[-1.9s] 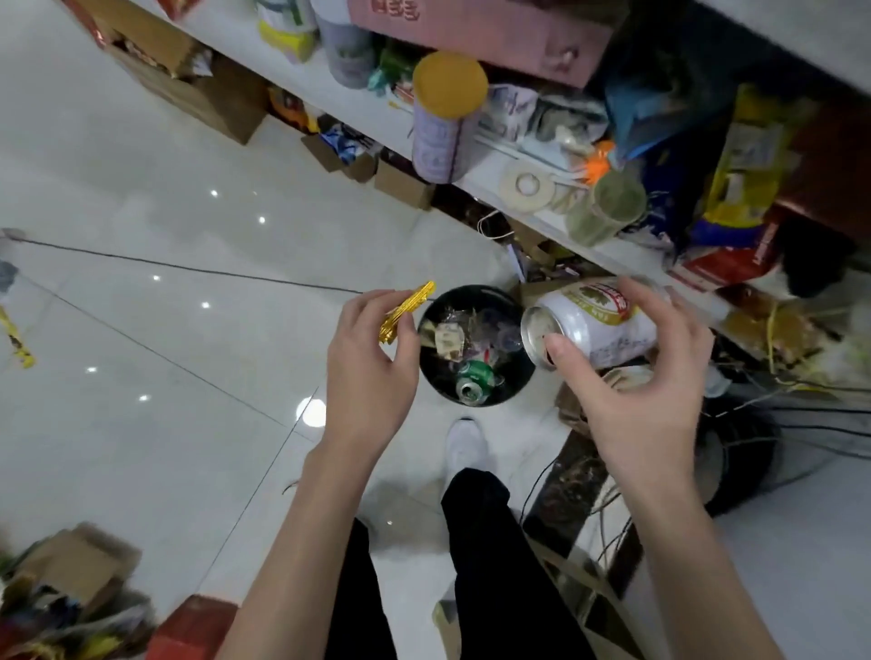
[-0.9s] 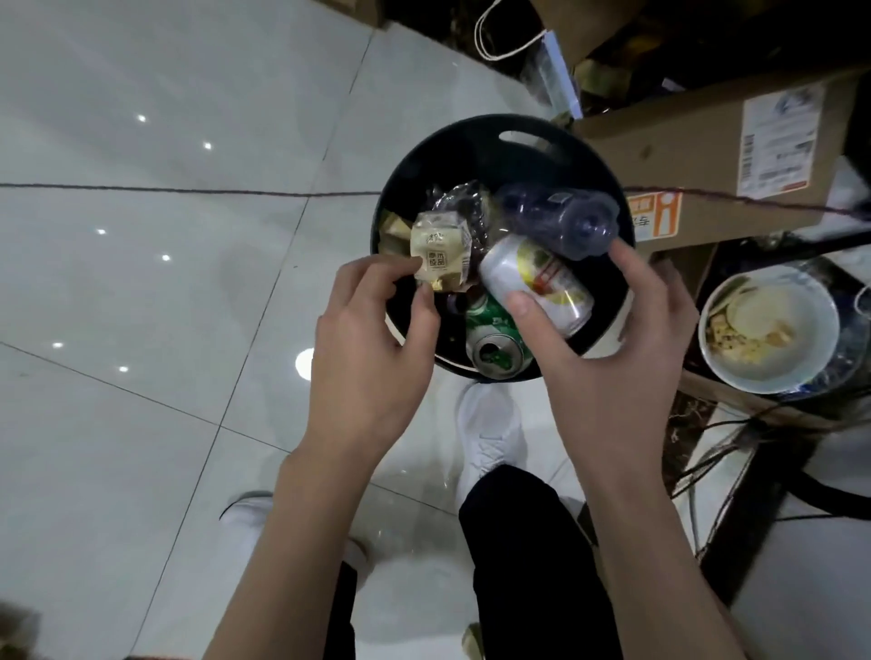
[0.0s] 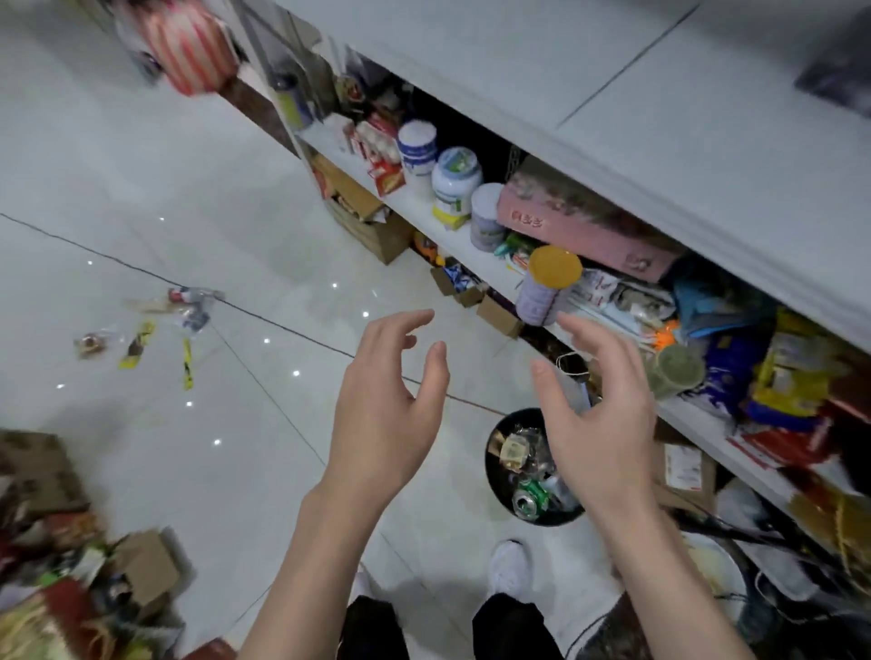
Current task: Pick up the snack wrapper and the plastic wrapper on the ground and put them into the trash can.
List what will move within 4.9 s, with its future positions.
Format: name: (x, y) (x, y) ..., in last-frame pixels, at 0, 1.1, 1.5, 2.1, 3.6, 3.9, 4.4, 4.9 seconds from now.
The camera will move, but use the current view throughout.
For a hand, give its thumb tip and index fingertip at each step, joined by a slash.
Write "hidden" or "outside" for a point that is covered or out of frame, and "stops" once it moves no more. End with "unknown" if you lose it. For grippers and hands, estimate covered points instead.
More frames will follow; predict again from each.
narrow yellow snack wrapper: (188, 362) (188, 362) (188, 362) (188, 362) (188, 362) (188, 362) (170, 364) (158, 358)
left hand: (438, 345)/(436, 316) outside outside outside (136, 332)/(135, 331) (183, 349)/(176, 349) (175, 351)/(176, 353) (164, 347)/(166, 348)
right hand: (540, 358)/(556, 319) outside outside outside (166, 313)/(164, 308) (184, 326)/(184, 320) (186, 339)/(186, 322) (188, 337)/(187, 333)

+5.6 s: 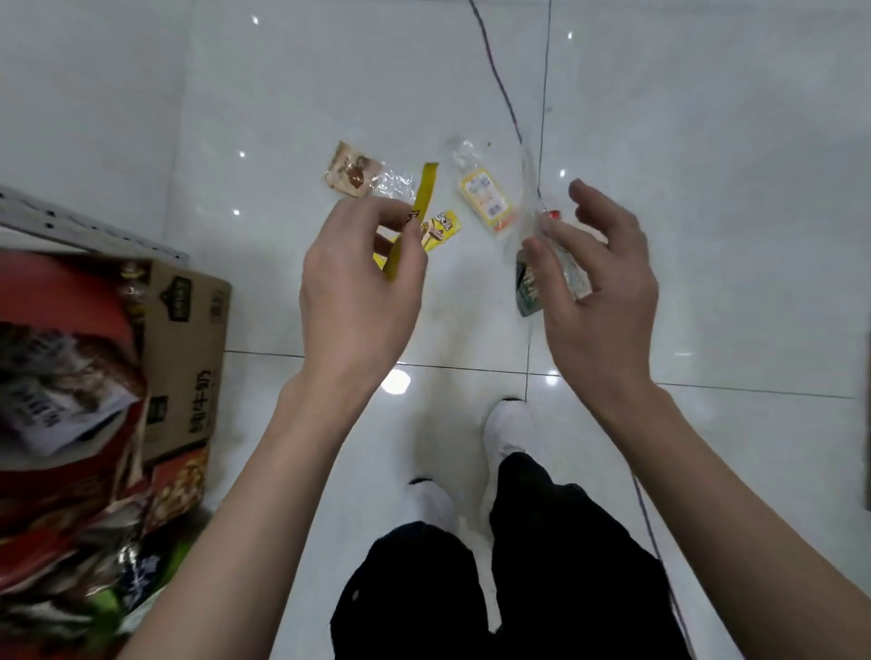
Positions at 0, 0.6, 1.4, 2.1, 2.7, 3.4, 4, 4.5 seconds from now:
narrow yellow snack wrapper: (411, 225) hidden hidden hidden hidden outside hidden hidden
clear plastic wrapper with dark label: (536, 252) hidden hidden hidden hidden outside outside outside

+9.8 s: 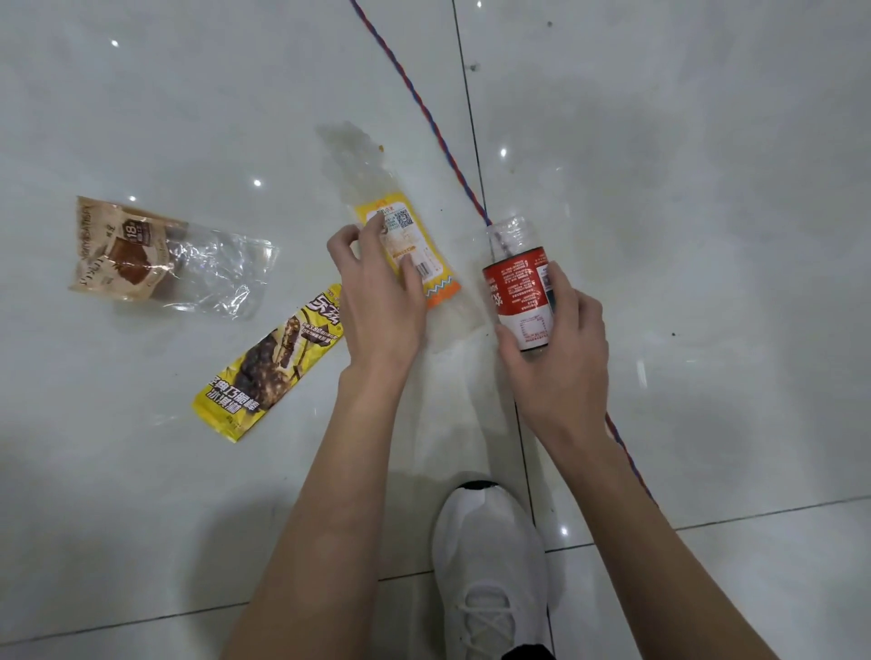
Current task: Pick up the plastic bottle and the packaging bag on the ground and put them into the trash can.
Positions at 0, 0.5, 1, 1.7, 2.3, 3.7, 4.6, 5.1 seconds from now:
plastic bottle with red label: (525, 306) (645, 196) hidden hidden hidden hidden outside outside
clear packaging bag with yellow-orange label: (403, 245) (308, 207) hidden hidden hidden hidden outside outside
left hand: (405, 258)/(379, 218) (274, 201)/(254, 100) unknown
right hand: (502, 328)/(555, 268) (616, 249)/(833, 31) unknown

